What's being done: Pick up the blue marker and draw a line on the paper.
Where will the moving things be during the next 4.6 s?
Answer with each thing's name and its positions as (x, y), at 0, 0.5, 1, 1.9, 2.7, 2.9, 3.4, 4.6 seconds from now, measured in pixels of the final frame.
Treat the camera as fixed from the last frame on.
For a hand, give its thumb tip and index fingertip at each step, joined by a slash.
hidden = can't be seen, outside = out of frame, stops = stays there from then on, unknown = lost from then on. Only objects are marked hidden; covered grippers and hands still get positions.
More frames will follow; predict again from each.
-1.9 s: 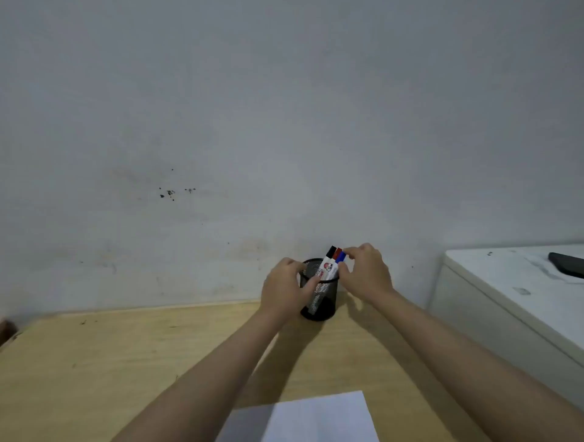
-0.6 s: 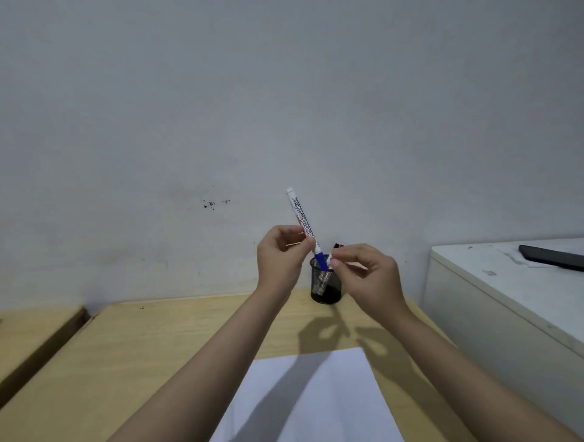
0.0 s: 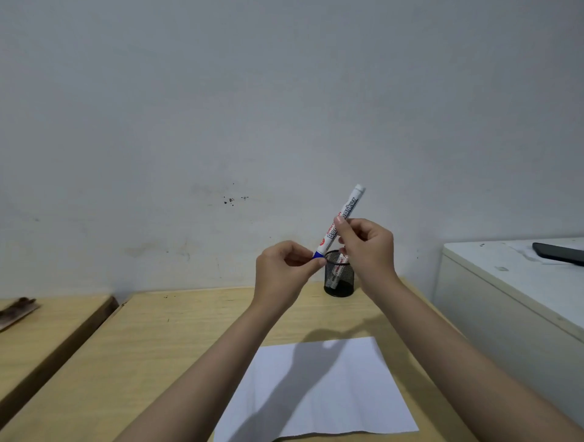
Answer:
blue whiteboard marker: (337, 225) (337, 230) (348, 235) (300, 309) (258, 334) (257, 335) (257, 335) (319, 307)
blue marker cap: (318, 256) (307, 253) (279, 274) (257, 324) (257, 324) hidden hidden (273, 301)
left hand: (326, 260)/(315, 258) (313, 257)/(310, 253) (279, 275)/(283, 267) (240, 336)/(237, 327) (231, 367)/(228, 350) (232, 367)/(227, 350) (231, 367)/(226, 351) (271, 303)/(271, 298)
right hand: (337, 215)/(332, 230) (316, 228)/(316, 244) (326, 235)/(323, 247) (269, 310)/(281, 312) (239, 334)/(251, 339) (236, 334)/(249, 340) (239, 342)/(251, 341) (298, 289)/(309, 302)

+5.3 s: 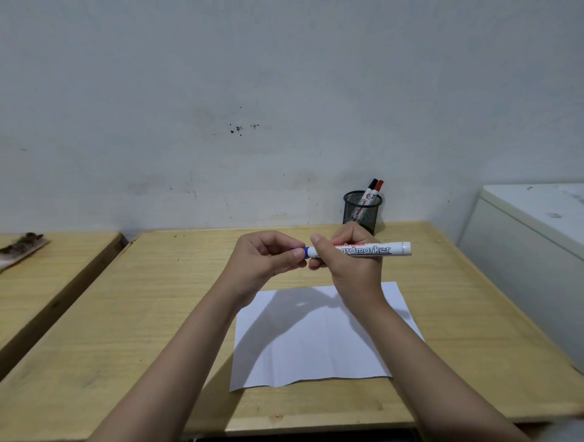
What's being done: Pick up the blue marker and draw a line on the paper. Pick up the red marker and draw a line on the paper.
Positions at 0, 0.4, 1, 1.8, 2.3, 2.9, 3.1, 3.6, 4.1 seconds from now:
blue whiteboard marker: (353, 251) (331, 229) (380, 186) (370, 209) (368, 208) stops
red whiteboard marker: (368, 203) (368, 203) (368, 203) (368, 203) (370, 188) (350, 185) (357, 210) (358, 237) (349, 246)
blue marker cap: (304, 252) (295, 240) (383, 160) (385, 188) (382, 187) stops
red marker cap: (379, 185) (379, 185) (379, 185) (379, 185) (382, 164) (343, 227) (325, 238) (304, 258) (299, 264)
left hand: (306, 258)/(304, 251) (294, 243)/(294, 239) (349, 200)/(341, 192) (368, 200)/(351, 195) (366, 196)/(354, 192) (353, 194)/(341, 185) (355, 222)/(338, 200) (313, 267)/(308, 256) (294, 267)/(298, 270)
right hand: (314, 238)/(335, 250) (311, 223)/(318, 251) (382, 174)/(382, 149) (374, 186)/(384, 176) (380, 167)/(381, 164) (373, 213)/(378, 202) (358, 201)/(358, 207) (316, 237)/(318, 251) (309, 243)/(309, 259)

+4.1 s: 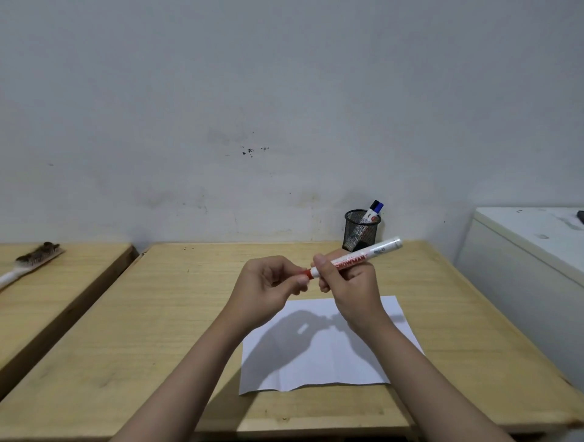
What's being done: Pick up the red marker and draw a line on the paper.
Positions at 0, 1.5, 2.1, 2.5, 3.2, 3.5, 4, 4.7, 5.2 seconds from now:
red whiteboard marker: (352, 259) (282, 287) (279, 288) (279, 289) (296, 282) (310, 268) (342, 275) (346, 254) (353, 228)
red marker cap: (307, 273) (255, 283) (255, 283) (255, 283) (257, 286) (258, 273) (288, 272) (302, 260) (335, 219)
left hand: (302, 277)/(306, 279) (257, 324)/(251, 305) (256, 323)/(250, 305) (256, 324)/(249, 305) (255, 292)/(265, 281) (258, 276)/(257, 269) (286, 278)/(283, 267) (304, 265)/(303, 255) (344, 220)/(342, 214)
right hand: (316, 255)/(316, 269) (256, 286)/(270, 291) (253, 288)/(267, 294) (257, 297)/(268, 295) (276, 272)/(281, 277) (290, 265)/(290, 262) (319, 274)/(314, 270) (319, 253)/(321, 252) (346, 237)/(347, 220)

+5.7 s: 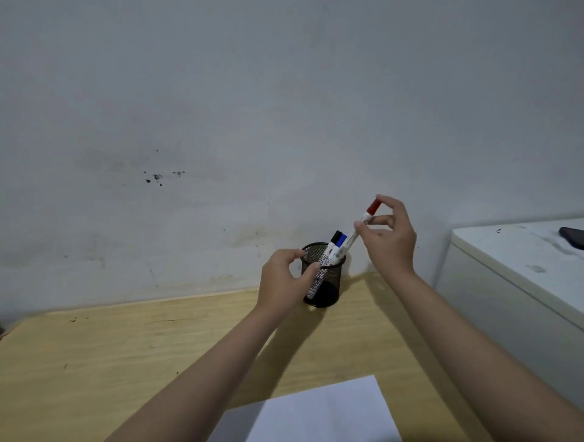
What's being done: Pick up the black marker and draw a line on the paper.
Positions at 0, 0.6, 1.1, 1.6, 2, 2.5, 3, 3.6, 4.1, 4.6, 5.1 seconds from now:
red whiteboard marker: (356, 231) (332, 265) stops
black whiteboard marker: (323, 260) (323, 260) (318, 250) (282, 292) (279, 391) (303, 435) (298, 436) (343, 385) (325, 388) (223, 370) (212, 385)
red marker cap: (374, 206) (347, 239) stops
black marker cap: (336, 237) (336, 237) (331, 225) (287, 358) outside outside outside outside (160, 387) (150, 403) (150, 403)
left hand: (317, 262)/(306, 252) (320, 259)/(309, 253) (314, 254)/(310, 247) (286, 318)/(280, 314) outside outside outside outside (162, 394)/(168, 372) outside/(149, 436) outside/(152, 441)
right hand: (358, 222)/(376, 198) (330, 233)/(339, 225) (329, 228)/(324, 220) (314, 368)/(309, 368) (276, 386)/(280, 408) outside outside (284, 427)/(278, 416) (268, 424)/(271, 434) (164, 391)/(186, 394) (162, 407)/(182, 416)

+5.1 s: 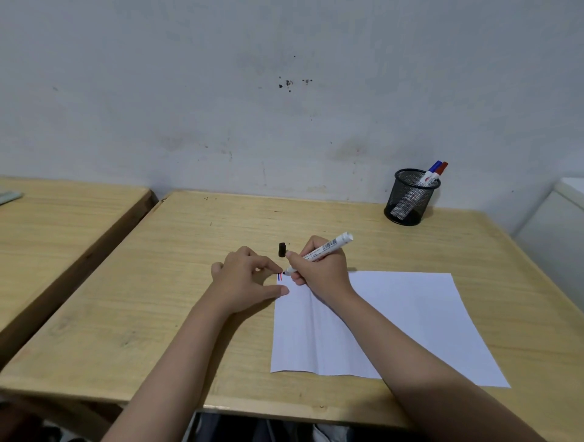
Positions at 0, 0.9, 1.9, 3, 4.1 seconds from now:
black whiteboard marker: (318, 253) (333, 249) (386, 233) (374, 227) (447, 165)
black marker cap: (282, 250) (282, 250) (312, 232) (334, 231) (464, 146)
left hand: (291, 289)/(285, 271) (289, 290)/(283, 270) (306, 238)/(307, 229) (335, 235)/(331, 226) (426, 180)/(408, 175)
right hand: (290, 254)/(306, 261) (302, 240)/(315, 252) (364, 210)/(367, 234) (345, 239)/(359, 258) (450, 153)/(466, 144)

